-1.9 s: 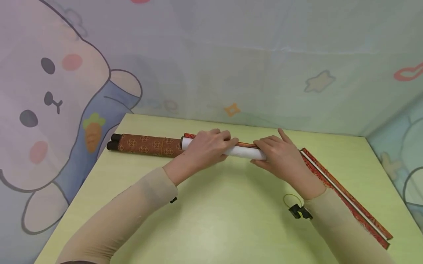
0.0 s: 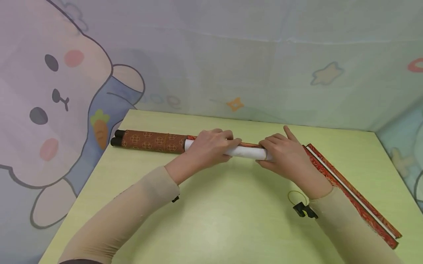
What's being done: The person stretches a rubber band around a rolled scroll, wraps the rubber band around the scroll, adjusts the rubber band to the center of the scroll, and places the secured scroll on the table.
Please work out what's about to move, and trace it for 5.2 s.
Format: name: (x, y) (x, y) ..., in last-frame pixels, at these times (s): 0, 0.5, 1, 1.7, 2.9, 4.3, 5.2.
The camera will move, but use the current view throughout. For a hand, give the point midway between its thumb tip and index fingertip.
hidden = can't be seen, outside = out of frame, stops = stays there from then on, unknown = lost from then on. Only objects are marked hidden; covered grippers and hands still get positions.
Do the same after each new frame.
yellow rubber band: hidden (261, 154) (258, 153) (258, 153) (253, 154) hidden (247, 155)
right hand: (256, 152) (256, 153) (254, 154) (253, 153) (243, 153) (239, 154) (238, 155)

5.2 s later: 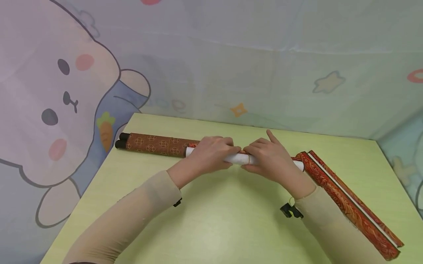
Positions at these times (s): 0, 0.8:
white rolled scroll: (245, 158) (235, 159)
yellow rubber band: (249, 159) (238, 159)

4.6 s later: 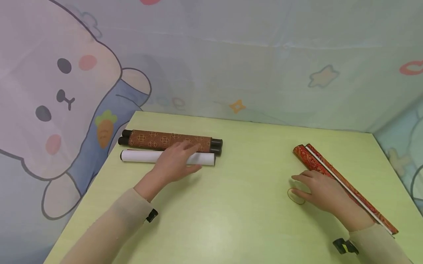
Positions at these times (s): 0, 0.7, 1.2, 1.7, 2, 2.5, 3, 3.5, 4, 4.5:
yellow rubber band: (296, 196) (296, 196) (296, 196) (297, 197) (297, 197) (284, 178) (269, 172) (257, 166) (255, 164) (249, 163)

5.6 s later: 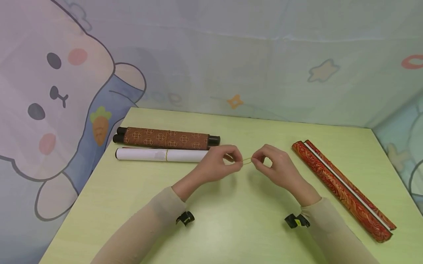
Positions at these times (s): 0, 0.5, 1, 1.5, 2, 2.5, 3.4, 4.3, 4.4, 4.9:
yellow rubber band: (247, 161) (246, 157) (245, 155) (243, 154) (239, 152) (236, 149) (230, 144) (230, 149) stops
left hand: (237, 162) (240, 155) (238, 150) (237, 148) (239, 148) (239, 150) (235, 143) (236, 149) stops
right hand: (249, 159) (245, 159) (242, 159) (244, 160) (250, 159) (252, 161) (277, 164) (308, 159) (310, 160) (314, 163)

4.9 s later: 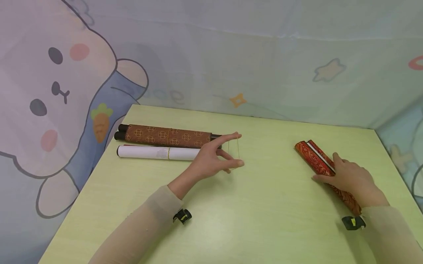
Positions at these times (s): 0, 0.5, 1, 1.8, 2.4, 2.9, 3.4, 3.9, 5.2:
red and gold patterned scroll: (346, 189) (346, 190) (346, 189) (349, 186) (346, 185) (340, 173) (326, 165) (309, 162) (293, 165)
yellow rubber band: (233, 149) (234, 149) (235, 149) (236, 150) (235, 151) (236, 152) (238, 153) (239, 151) (248, 153)
left hand: (239, 148) (239, 149) (241, 149) (241, 150) (241, 151) (241, 152) (243, 152) (244, 151) (249, 152)
right hand: (317, 164) (320, 172) (320, 170) (322, 168) (322, 169) (314, 164) (303, 159) (286, 156) (271, 160)

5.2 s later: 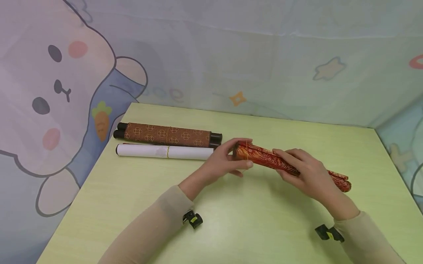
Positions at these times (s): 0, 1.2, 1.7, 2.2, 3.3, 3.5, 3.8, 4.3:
red and gold patterned scroll: (292, 165) (287, 155) (279, 149) (276, 147) (276, 151) (275, 152) (274, 152) (271, 155)
yellow rubber band: (247, 152) (256, 146) (257, 140) (254, 140) hidden hidden hidden hidden
left hand: (248, 151) (253, 156) (240, 139) (238, 138) (235, 131) (237, 131) (236, 130) (233, 134)
right hand: (270, 159) (265, 146) (263, 142) (261, 140) (259, 144) (257, 146) (257, 147) (256, 150)

